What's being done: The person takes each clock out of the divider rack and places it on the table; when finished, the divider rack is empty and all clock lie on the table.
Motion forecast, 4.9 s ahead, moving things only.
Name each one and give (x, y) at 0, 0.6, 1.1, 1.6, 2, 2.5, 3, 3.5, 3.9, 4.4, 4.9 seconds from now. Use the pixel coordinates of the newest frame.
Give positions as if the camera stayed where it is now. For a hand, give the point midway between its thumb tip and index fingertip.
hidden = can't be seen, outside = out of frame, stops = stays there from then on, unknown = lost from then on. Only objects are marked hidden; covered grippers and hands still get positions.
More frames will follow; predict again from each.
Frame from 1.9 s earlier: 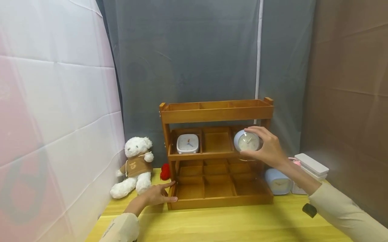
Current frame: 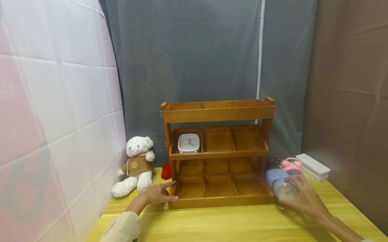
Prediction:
right hand: (273, 190) (275, 195) (276, 195) (274, 187) (258, 172) (238, 160) (221, 151) (200, 142) (187, 138) (179, 139) (181, 137)

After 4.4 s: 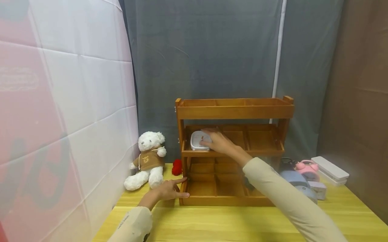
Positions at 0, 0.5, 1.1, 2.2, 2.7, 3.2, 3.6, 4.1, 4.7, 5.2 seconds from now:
white square alarm clock: (201, 140) (202, 140) (201, 142) (231, 146) (251, 153) (272, 157) (291, 160) (314, 170) (330, 187) (333, 202)
right hand: (192, 136) (194, 134) (193, 139) (222, 141) (243, 148) (263, 151) (282, 155) (304, 163) (319, 179) (320, 193)

